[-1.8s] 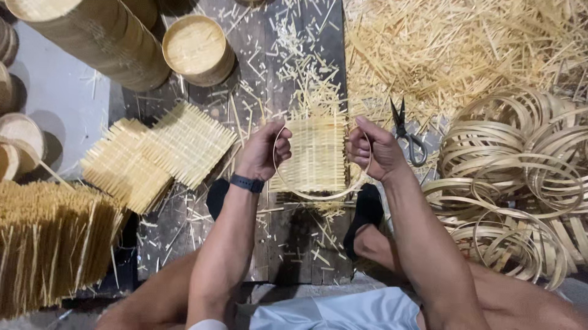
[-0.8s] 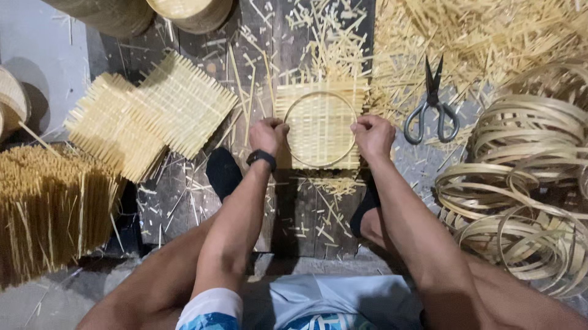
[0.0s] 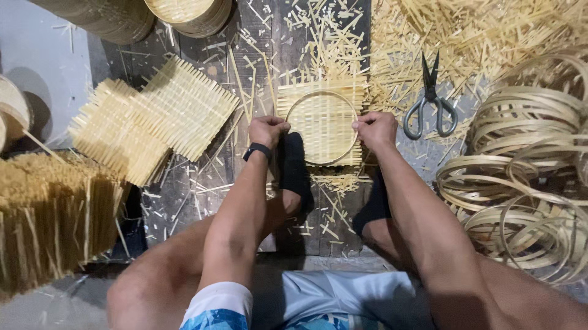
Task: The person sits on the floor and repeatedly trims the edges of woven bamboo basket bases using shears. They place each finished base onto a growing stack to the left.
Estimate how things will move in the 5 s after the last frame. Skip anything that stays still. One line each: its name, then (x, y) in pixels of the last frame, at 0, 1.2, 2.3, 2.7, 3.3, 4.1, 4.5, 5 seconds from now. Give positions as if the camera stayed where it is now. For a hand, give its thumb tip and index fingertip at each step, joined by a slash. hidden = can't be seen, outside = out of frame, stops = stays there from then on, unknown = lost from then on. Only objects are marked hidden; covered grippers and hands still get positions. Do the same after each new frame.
woven bamboo mat: (322, 124) (339, 115) (331, 122) (326, 129) (342, 122) hidden hidden hidden
bamboo hoop: (322, 127) (334, 121) (331, 121) (326, 128) (335, 119) hidden hidden hidden
round wooden mold: hidden hidden hidden hidden (319, 107) (325, 130) (323, 132) (328, 130)
metal shears: (430, 96) (430, 96) (430, 96) (430, 96) (430, 96) (430, 96) (419, 103) (397, 140)
left hand: (288, 124)/(282, 121) (323, 91)/(322, 89) (303, 100)/(294, 93) (298, 113)/(287, 106) (313, 135)/(327, 121) (274, 128)/(266, 116) (339, 147)/(308, 115) (342, 151)/(316, 112)
right hand: (356, 124)/(358, 122) (311, 160)/(313, 134) (305, 90)/(311, 90) (318, 80)/(319, 85) (440, 135)/(439, 137) (309, 152)/(305, 117) (405, 129)/(434, 117) (394, 153)/(406, 147)

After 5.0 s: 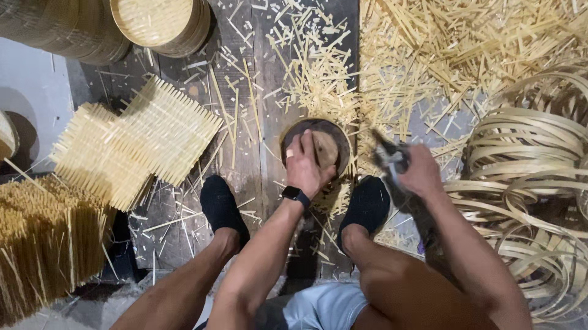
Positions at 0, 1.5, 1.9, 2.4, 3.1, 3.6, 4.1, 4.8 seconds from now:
metal shears: (390, 156) (362, 135) (359, 133) (357, 133) (356, 135) (363, 145) (358, 136) (361, 136)
left hand: (331, 171)/(303, 131) (325, 174)/(312, 132) (326, 183)/(323, 135) (320, 171)/(325, 136) (330, 176)/(313, 135) (328, 182)/(321, 139) (324, 183)/(331, 142) (320, 187)/(326, 141)
right hand: (388, 167)/(401, 159) (373, 141)/(377, 134) (370, 143)/(380, 140) (374, 141)/(382, 141) (366, 142)/(382, 133) (368, 154)/(382, 139) (375, 141)/(384, 133) (377, 142)/(388, 136)

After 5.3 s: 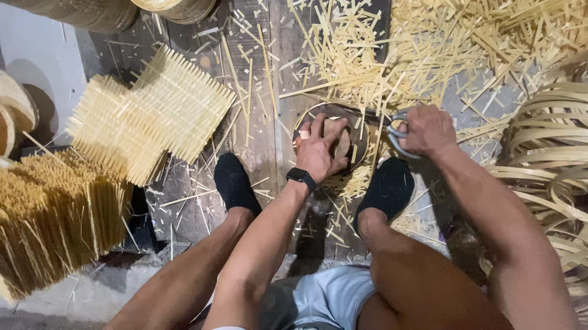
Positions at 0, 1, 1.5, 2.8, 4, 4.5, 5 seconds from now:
woven bamboo mat: hidden hidden hidden hidden hidden (309, 138) (257, 15)
bamboo hoop: (331, 138) (332, 138) (333, 138) (338, 149) (334, 142) (312, 141) (257, 15)
round wooden mold: (331, 138) (332, 138) (333, 138) (335, 150) (334, 139) (330, 150) (371, 150)
metal shears: (383, 121) (383, 121) (382, 113) (454, 90) stops
left hand: (343, 164)/(345, 120) (353, 148)/(327, 113) (354, 151)/(330, 113) (306, 112)/(305, 111) (307, 157)/(308, 156) (288, 128)/(292, 125) (251, 86)/(249, 85)
right hand: (399, 131)/(413, 127) (394, 138)/(416, 124) (395, 121)/(411, 113) (367, 145)/(376, 142) (356, 155)/(378, 133) (343, 138)/(339, 139) (394, 140)/(381, 137)

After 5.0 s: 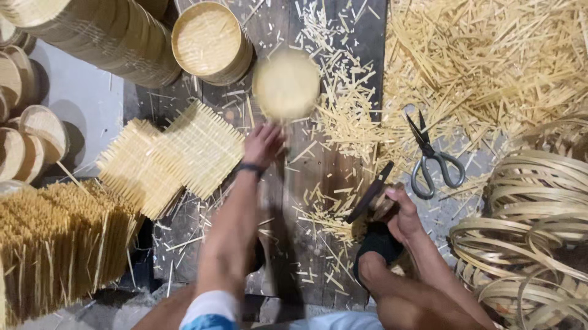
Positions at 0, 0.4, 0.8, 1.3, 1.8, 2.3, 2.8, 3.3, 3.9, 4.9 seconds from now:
woven bamboo mat: (286, 85) hidden hidden hidden hidden hidden outside stops
bamboo hoop: (286, 85) hidden hidden hidden hidden hidden outside stops
round wooden mold: (373, 194) (348, 185) (328, 181) (335, 189) hidden hidden hidden hidden hidden hidden
woven bamboo mat: (201, 148) (201, 148) (208, 141) (292, 141) (332, 178) stops
bamboo hoop: hidden hidden hidden hidden hidden hidden outside outside (567, 212) (454, 202)
left hand: (270, 137)/(268, 137) (324, 175)/(318, 168) (229, 168)/(219, 155) (285, 187)/(295, 179) (301, 180)/(290, 172) (291, 177)/(279, 173) (275, 158)/(260, 149) (295, 153)/(282, 137) (486, 236)/(494, 217) (427, 206)/(434, 204)
right hand: (391, 191)/(380, 189) (378, 178)/(359, 174) (355, 188)/(351, 189) (381, 176)/(376, 177) (356, 184)/(366, 182) (402, 190)/(417, 181) outside outside (578, 267)/outside outside

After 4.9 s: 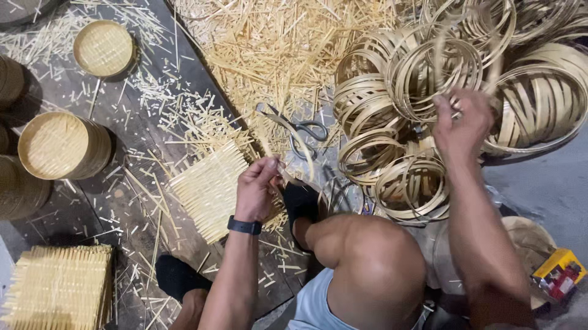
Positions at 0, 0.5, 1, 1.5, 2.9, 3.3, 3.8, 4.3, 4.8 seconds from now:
woven bamboo mat: (215, 191) (215, 191) (215, 191) (215, 191) (215, 191) (215, 191) (215, 191) (226, 173) (230, 175)
bamboo hoop: (285, 147) (272, 170) (265, 211) (222, 177) (237, 187) (238, 189) (243, 190) (239, 181) (241, 185)
bamboo hoop: (469, 60) (449, 80) (449, 80) hidden hidden hidden hidden hidden hidden
left hand: (273, 160)/(279, 157) (256, 161)/(250, 166) (159, 166)/(197, 185) (155, 183)/(168, 190) (206, 202)/(204, 203) (209, 206)/(204, 205) (211, 205)/(207, 204) (210, 169)/(212, 168) (212, 169)/(213, 169)
right hand: (436, 98)/(445, 92) (275, 162)/(273, 151) (194, 193)/(202, 184) (233, 119)/(236, 140) (253, 169)/(255, 164) (258, 172)/(260, 167) (259, 175)/(264, 166) (237, 226)/(221, 198) (235, 221)/(223, 196)

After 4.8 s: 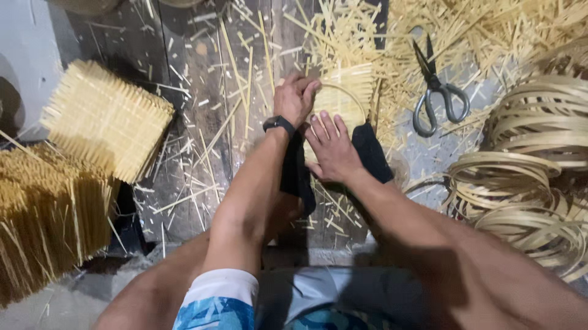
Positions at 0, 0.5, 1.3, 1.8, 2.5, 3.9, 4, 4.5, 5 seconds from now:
round wooden mold: hidden hidden hidden (323, 118) (325, 125) (328, 126) (329, 125) stops
metal shears: (434, 84) (434, 84) (434, 84) (434, 84) (434, 84) (383, 117) (382, 114) (390, 113) (387, 111)
woven bamboo mat: (338, 110) (324, 134) (320, 139) (349, 138) hidden hidden hidden hidden hidden
bamboo hoop: (333, 119) (324, 132) (320, 139) (332, 132) hidden hidden hidden hidden hidden
left hand: (316, 84)/(315, 82) (315, 91)/(310, 96) (286, 124)/(284, 129) (309, 156)/(317, 144) (264, 132)/(264, 127) (346, 148)/(327, 102) (343, 149)/(329, 102) (334, 153)/(341, 105) (326, 154)/(349, 116)
right hand: (309, 159)/(312, 125) (337, 83)/(342, 104) (337, 77)/(344, 75) (406, 137)/(412, 124) (311, 149)/(307, 112) (383, 130)/(402, 122) (385, 128)/(401, 125) (394, 125)/(403, 121) (395, 122)/(401, 122)

